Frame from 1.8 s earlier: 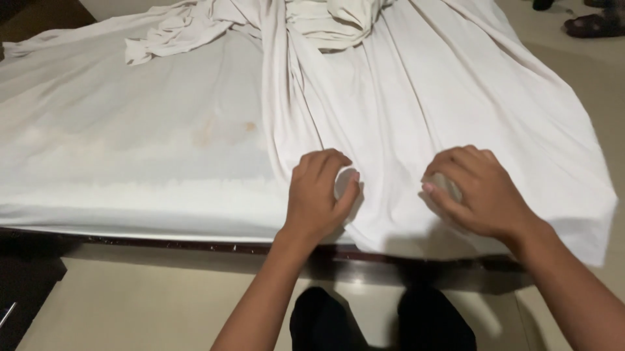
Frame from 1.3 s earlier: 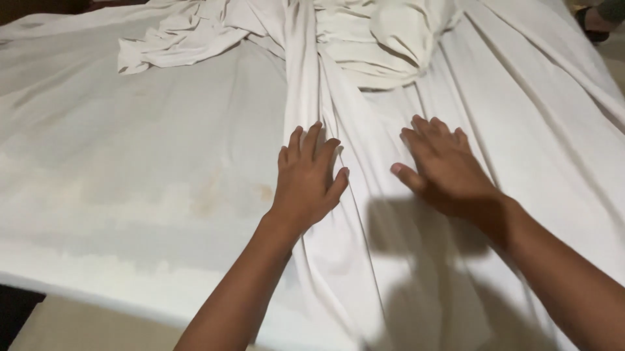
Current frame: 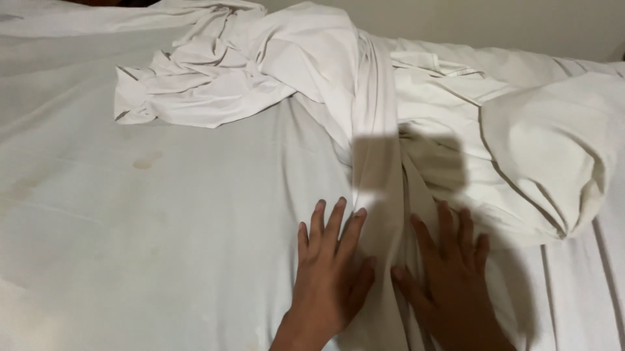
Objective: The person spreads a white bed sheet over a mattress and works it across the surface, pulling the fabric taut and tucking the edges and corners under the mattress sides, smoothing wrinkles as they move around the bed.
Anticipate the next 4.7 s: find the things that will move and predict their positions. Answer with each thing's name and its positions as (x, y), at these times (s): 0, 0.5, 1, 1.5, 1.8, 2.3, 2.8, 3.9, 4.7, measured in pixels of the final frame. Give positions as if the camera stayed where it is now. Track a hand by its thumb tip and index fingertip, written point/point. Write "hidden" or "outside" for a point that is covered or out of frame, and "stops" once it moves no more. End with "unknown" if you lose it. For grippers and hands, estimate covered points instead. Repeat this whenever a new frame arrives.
white bed sheet: (381, 185) (381, 185) (381, 185) (368, 187) (362, 200) (366, 240) (391, 292) outside outside
left hand: (372, 266)/(360, 212) (355, 255)/(348, 200) (352, 255)/(348, 207) (348, 253)/(344, 212) (337, 257)/(336, 220) (327, 268)/(328, 229) (319, 317)/(343, 289) outside (281, 341)/outside
right hand: (396, 269)/(415, 216) (380, 260)/(397, 207) (375, 258)/(397, 211) (369, 249)/(387, 199) (365, 249)/(374, 200) (351, 270)/(367, 240) outside/(364, 317) outside outside

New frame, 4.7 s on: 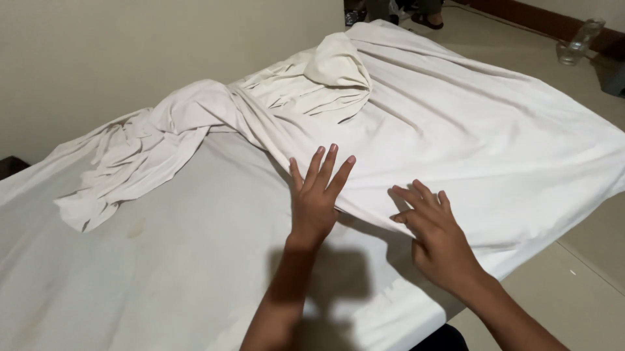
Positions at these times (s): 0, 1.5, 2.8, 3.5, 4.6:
white bed sheet: (391, 151) (351, 188) (348, 180) (346, 188) (354, 216)
left hand: (333, 186)/(352, 157) (301, 283)/(326, 253) (297, 291)/(325, 246) (286, 293)/(310, 248) (312, 302)/(334, 272)
right hand: (423, 236)/(399, 221) (373, 275)/(349, 259) (379, 285)/(352, 245) (385, 287)/(360, 239) (409, 298)/(380, 261)

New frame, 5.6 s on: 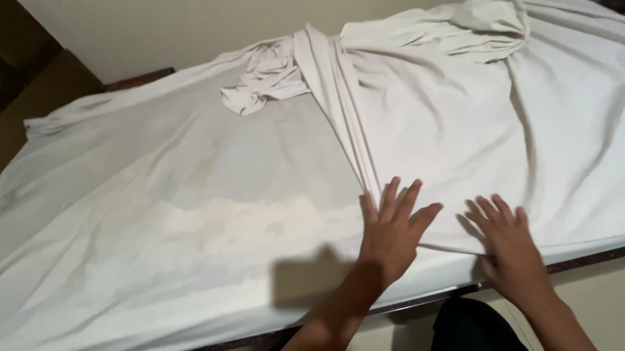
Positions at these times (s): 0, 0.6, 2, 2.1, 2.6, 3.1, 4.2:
white bed sheet: (444, 141) (450, 143) (431, 136) (431, 135) (420, 132) (410, 143) (421, 146)
left hand: (397, 233)/(437, 206) (374, 186)/(413, 159) (332, 184)/(362, 152) (333, 188)/(359, 153) (311, 225)/(340, 182) (311, 245)/(335, 221) (366, 220)/(364, 219)
right hand: (482, 253)/(465, 208) (463, 240)/(446, 200) (396, 226)/(389, 199) (384, 217)/(378, 193) (388, 227)/(375, 192) (401, 259)/(371, 222) (419, 212)/(417, 212)

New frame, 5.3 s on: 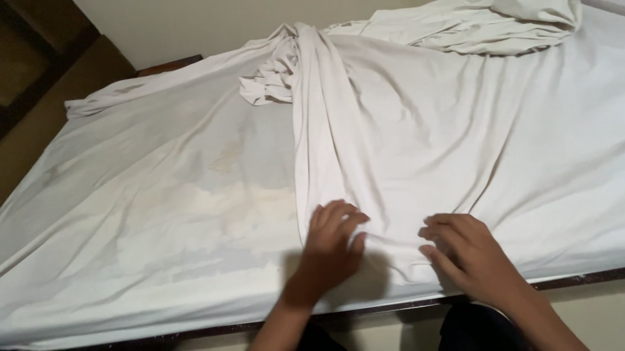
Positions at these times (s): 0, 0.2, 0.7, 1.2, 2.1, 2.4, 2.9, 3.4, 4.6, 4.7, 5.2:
left hand: (362, 234)/(363, 217) (349, 241)/(343, 216) (343, 238)/(334, 208) (324, 182)/(304, 137) outside outside outside outside outside outside outside
right hand: (427, 251)/(423, 233) (405, 259)/(407, 222) (398, 249)/(403, 206) (409, 174)/(408, 126) outside outside outside outside outside outside outside

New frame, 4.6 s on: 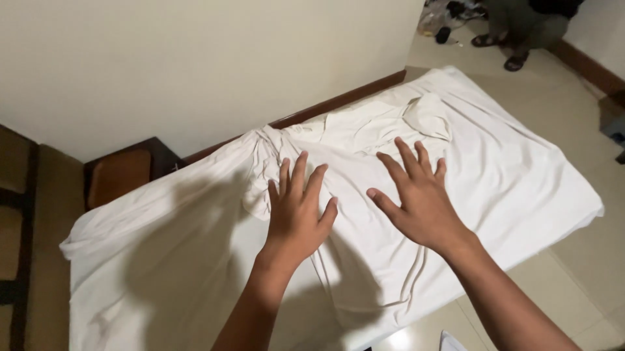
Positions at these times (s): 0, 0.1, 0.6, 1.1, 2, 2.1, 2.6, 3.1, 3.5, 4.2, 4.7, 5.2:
white bed sheet: (400, 200) (400, 200) (400, 200) (400, 200) (383, 201) (382, 203) (371, 202) (362, 200) (362, 199) (337, 214) (332, 221) (329, 227)
left hand: (335, 201)/(323, 166) (337, 194)/(326, 161) (315, 175)/(304, 145) (303, 164)/(297, 139) (299, 160)/(301, 140) (299, 161)/(302, 141) (287, 163)/(290, 151) (266, 192)/(265, 178) (263, 223)/(261, 209) (222, 309)/(223, 297) (206, 328)/(206, 318) (194, 331)/(189, 310)
right hand: (371, 195)/(381, 156) (376, 189)/(387, 153) (393, 183)/(405, 154) (344, 161)/(361, 137) (313, 166)/(330, 151) (317, 165)/(325, 158) (313, 184)/(320, 172) (305, 200)/(311, 191) (314, 223)/(319, 212) (292, 276)/(293, 267) (293, 282)/(297, 275) (284, 273)/(289, 267)

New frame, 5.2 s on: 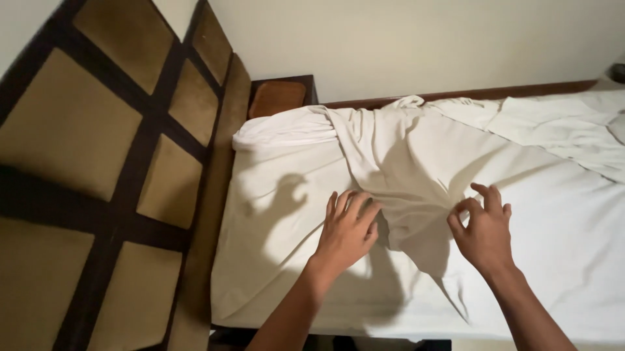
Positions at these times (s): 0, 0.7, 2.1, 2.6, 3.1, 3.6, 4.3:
white bed sheet: (469, 205) (477, 219) (477, 219) (477, 219) (477, 219) (439, 247) (434, 250)
left hand: (373, 224)/(377, 205) (379, 227)/(381, 202) (466, 271)/(466, 239) (426, 313)/(419, 288) (412, 322)/(405, 292) (406, 299)/(401, 269) (402, 300)/(399, 270)
right hand: (452, 217)/(458, 214) (438, 228)/(444, 216) (549, 301)/(564, 269) (508, 328)/(516, 309) (453, 326)/(453, 305) (410, 311)/(419, 271) (411, 293)/(418, 270)

